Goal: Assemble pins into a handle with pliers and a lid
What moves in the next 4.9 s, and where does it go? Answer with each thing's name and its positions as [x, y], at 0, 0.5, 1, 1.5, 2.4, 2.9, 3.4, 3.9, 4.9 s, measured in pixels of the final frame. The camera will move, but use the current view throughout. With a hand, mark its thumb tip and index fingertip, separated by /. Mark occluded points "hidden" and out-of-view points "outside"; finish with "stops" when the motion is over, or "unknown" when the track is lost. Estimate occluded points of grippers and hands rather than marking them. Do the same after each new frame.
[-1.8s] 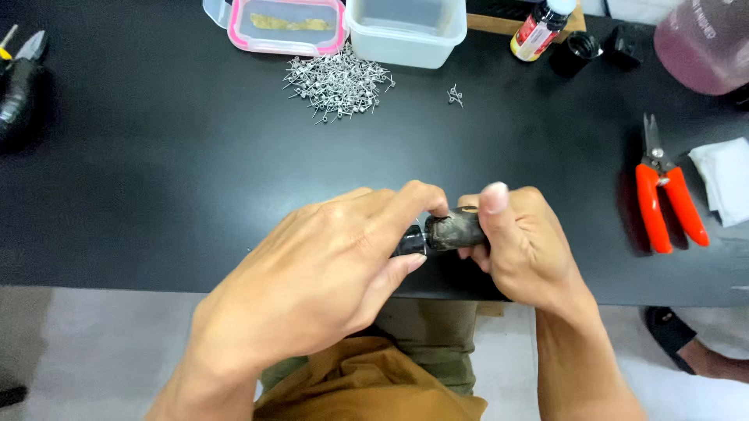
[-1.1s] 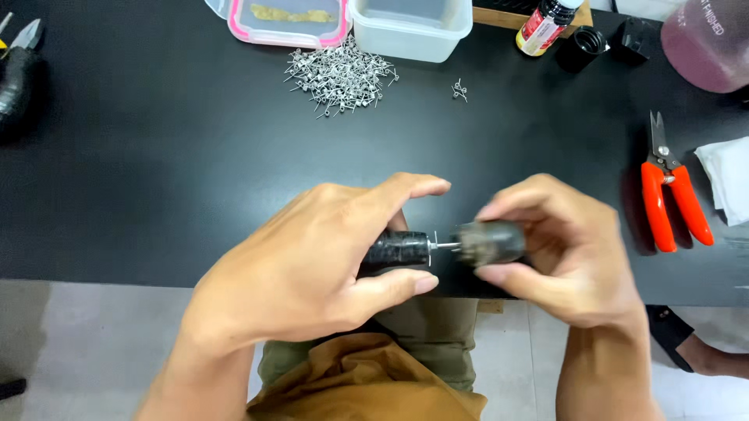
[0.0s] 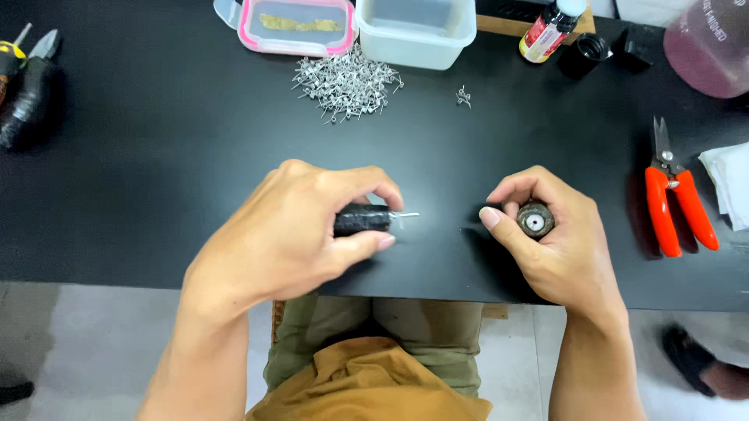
black taped handle with metal rod: [360, 219] [278, 155] [321, 97] [337, 114] [347, 153] [350, 160] [333, 159] [339, 168] [339, 168]
dark cylindrical cap: [535, 220] [531, 222] [531, 225] [525, 179] [535, 181] stops
orange and black screwdriver: [6, 64] [6, 64] [6, 64] [6, 64] [6, 64] [6, 64] [6, 64] outside outside
small bunch of wire pins: [463, 97] [463, 97] [463, 97] [463, 97] [436, 176] [434, 191] stops
small coiled wire pin: [398, 219] [304, 144] hidden hidden hidden hidden hidden hidden hidden
left hand: [384, 239]/[389, 218] [304, 164]/[294, 165] [354, 99]/[351, 122] [369, 118]/[330, 140] [373, 170]/[377, 142] [370, 176]/[376, 148] [364, 163]/[358, 122] [19, 74]/[1, 60] [19, 64]/outside
right hand: [489, 210]/[495, 208] [483, 215]/[490, 218] [481, 219]/[486, 218] [505, 191]/[509, 176] [480, 170]/[432, 155] [420, 202]/[417, 191] [539, 234]/[532, 248] [537, 234]/[531, 257] [531, 236]/[527, 258]

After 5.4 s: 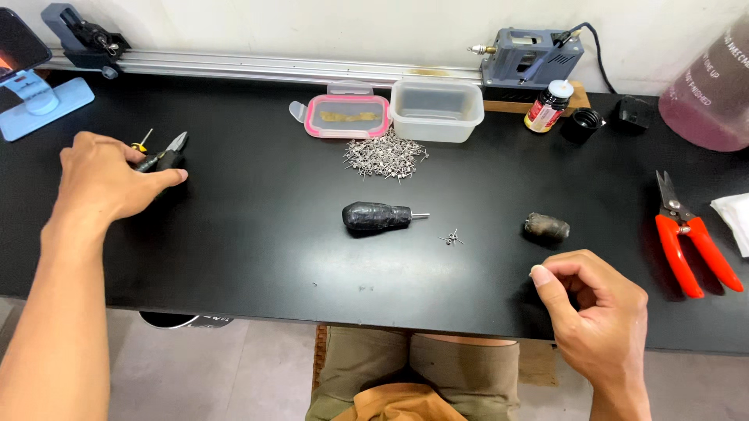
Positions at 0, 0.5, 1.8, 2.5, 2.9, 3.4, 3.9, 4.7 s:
black taped handle with metal rod: [377, 216] [377, 216] [381, 219] [399, 232] [395, 235] [412, 273] [425, 295] [415, 280]
pliers with black taped grips: [161, 161] [206, 145] [449, 420] [464, 397] [464, 397] [464, 397] [464, 397] outside
thin bent wire pin: hidden hidden hidden hidden [458, 241] [485, 272] [478, 289] [465, 269]
left hand: [185, 175]/[140, 164] [214, 176]/[198, 155] [399, 230]/[400, 219] [426, 242]/[428, 230] [418, 239]/[426, 230] [444, 285]/[455, 274] [461, 311]/[470, 299] [443, 289]/[471, 269]
right hand: [540, 270]/[540, 287] [549, 270]/[546, 289] outside/[446, 410] [460, 245]/[461, 244] [464, 248]/[467, 249] [485, 276]/[495, 279] [478, 296]/[484, 294] outside/[444, 397]

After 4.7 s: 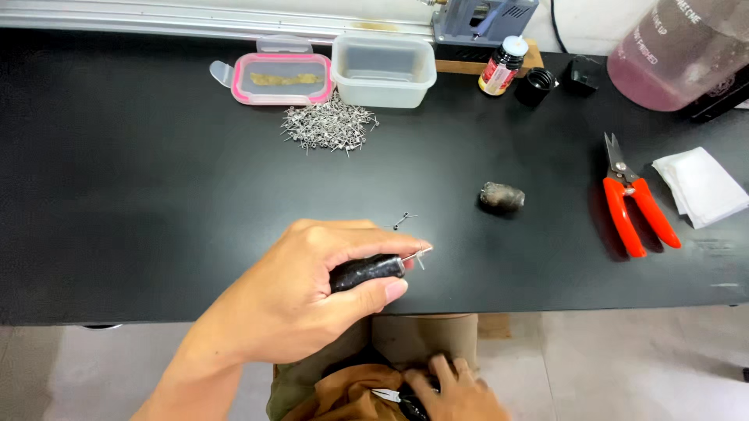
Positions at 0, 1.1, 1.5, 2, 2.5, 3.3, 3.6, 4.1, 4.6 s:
black taped handle with metal rod: [365, 272] [366, 244] [366, 247] [362, 248] [334, 239] [346, 247] [350, 253] [347, 255] [352, 259]
pliers with black taped grips: [411, 401] [475, 266] [469, 268] [465, 273] [497, 308] [488, 305] [482, 308] [489, 307] [486, 313]
thin bent wire pin: [420, 257] [420, 210] [418, 212] [411, 216] [404, 247] [399, 253] [400, 258] [398, 261] [403, 265]
left hand: [396, 283]/[426, 257] [397, 256]/[425, 202] [400, 257]/[423, 203] [391, 253]/[410, 195] [388, 255]/[375, 214] [399, 265]/[386, 227] [403, 274]/[390, 237] [399, 277]/[389, 240] [402, 280]/[393, 246]
right hand: [406, 418]/[408, 372] [464, 269]/[459, 216] [461, 268]/[452, 219] [454, 275]/[448, 229] [487, 287]/[476, 259] [490, 289]/[467, 261] [474, 293]/[462, 267] [497, 290]/[470, 268] [492, 291]/[464, 275]

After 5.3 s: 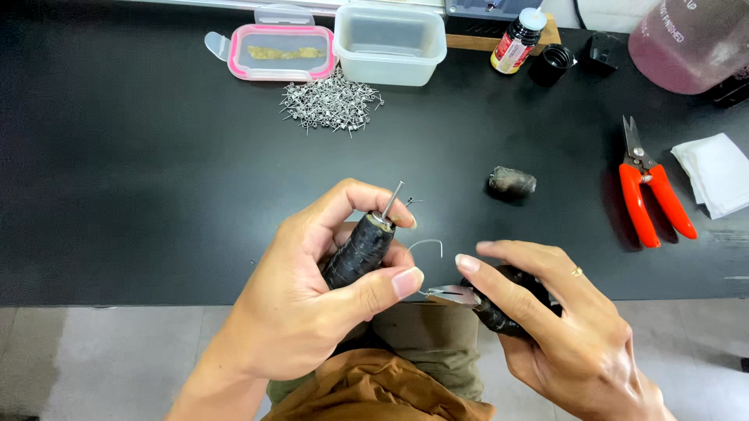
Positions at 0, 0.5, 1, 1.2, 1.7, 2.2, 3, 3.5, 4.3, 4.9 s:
black taped handle with metal rod: [358, 250] [361, 255] [353, 250] [358, 254] [352, 253] [352, 255] [400, 280] [389, 278] [354, 251] [362, 258]
pliers with black taped grips: [494, 305] [496, 305] [496, 299] [493, 301] [501, 302] [501, 302] [505, 241] [514, 247] [453, 281] [454, 271]
thin bent wire pin: [412, 253] [412, 251] [402, 241] [407, 245] [400, 243] [400, 248] [429, 268] [449, 283] [415, 245] [420, 249]
left hand: [414, 273]/[403, 232] [420, 275]/[406, 235] [414, 266]/[395, 226] [418, 270]/[401, 228] [411, 268]/[392, 227] [409, 274]/[393, 233] [425, 291]/[442, 241] [433, 300]/[438, 250] [417, 266]/[393, 201] [428, 271]/[398, 212]
right hand: [525, 298]/[467, 267] [496, 279]/[471, 267] [512, 278]/[481, 259] [499, 279]/[473, 261] [492, 282]/[481, 260] [522, 279]/[478, 262] [453, 264]/[461, 230] [462, 278]/[472, 233] [438, 296]/[413, 253] [451, 285]/[453, 224]

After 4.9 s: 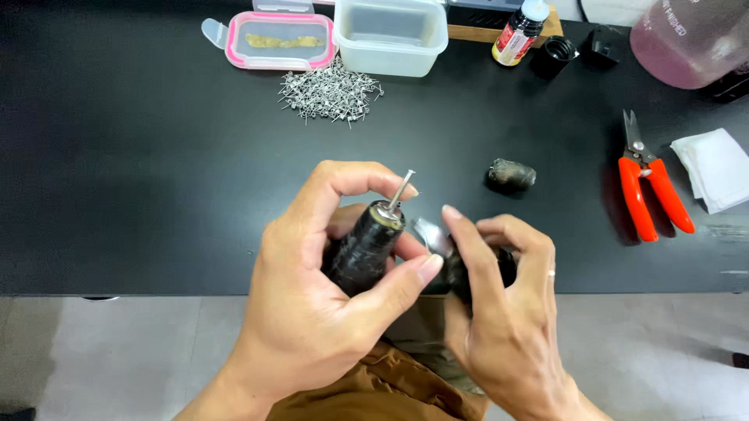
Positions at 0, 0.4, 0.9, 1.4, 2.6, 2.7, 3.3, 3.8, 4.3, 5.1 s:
black taped handle with metal rod: [365, 247] [371, 244] [371, 245] [374, 246] [414, 245] [417, 248] [401, 238] [395, 239] [385, 273] [385, 286]
pliers with black taped grips: [456, 262] [479, 267] [463, 280] [464, 279] [585, 240] stops
thin bent wire pin: [423, 240] [426, 233] [425, 234] [427, 234] [452, 309] [453, 296] [466, 264] [455, 276] [482, 267] [447, 298]
left hand: [431, 261]/[402, 200] [429, 256]/[403, 201] [428, 258]/[402, 205] [431, 260]/[406, 206] [469, 281]/[461, 229] [472, 288]/[462, 234] [437, 263]/[450, 226] [443, 271]/[439, 236] [425, 299]/[414, 271] [419, 318]/[444, 271]
right hand: [453, 277]/[456, 215] [461, 274]/[455, 224] [457, 280]/[440, 231] [457, 281]/[442, 230] [491, 272]/[480, 246] [460, 278]/[457, 266] [470, 258]/[468, 256] [462, 262]/[459, 267] [482, 260]/[487, 253] [446, 290]/[444, 293]

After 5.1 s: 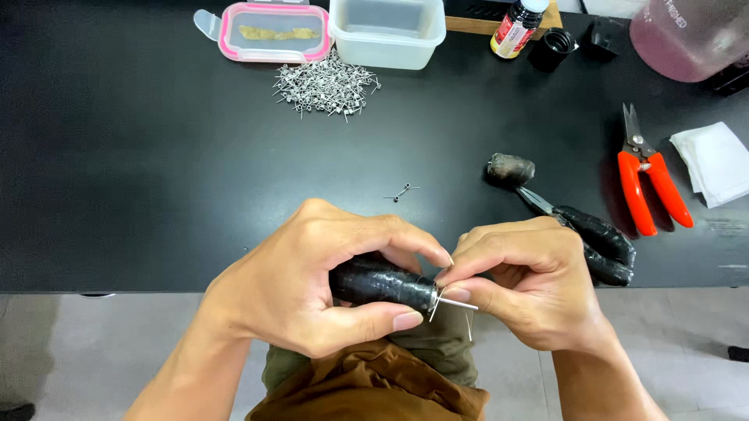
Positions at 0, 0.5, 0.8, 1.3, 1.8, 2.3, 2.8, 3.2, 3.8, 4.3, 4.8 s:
black taped handle with metal rod: [380, 283] [379, 282] [380, 283] [383, 289] [385, 292] [380, 273] [376, 258] [375, 258] [382, 261] [388, 264] [407, 261]
dark cylindrical cap: [510, 168] [510, 168] [510, 168] [510, 168] [510, 168] [509, 167] [485, 256] [481, 258] [463, 264] [461, 265] [464, 253]
thin bent wire pin: [444, 295] [440, 293] [440, 293] [441, 296] [442, 296] [442, 279] [435, 267] [433, 271] [430, 276] hidden hidden
left hand: [415, 315]/[440, 267] [414, 315]/[440, 275] [415, 318]/[440, 274] [417, 317]/[445, 280] [419, 319]/[452, 293] [408, 293]/[429, 263] [419, 281]/[427, 246] [423, 280]/[426, 246] [425, 286]/[426, 254] [425, 289]/[427, 257] [423, 289]/[457, 161]
right hand: [442, 287]/[440, 290] [441, 285]/[441, 287] [440, 288]/[441, 287] [443, 294]/[441, 290] [441, 291]/[445, 292] [495, 181]/[503, 150] [476, 280]/[478, 239] [463, 287]/[479, 238] [462, 291]/[478, 250] [461, 293]/[478, 248] [484, 255]/[455, 242]

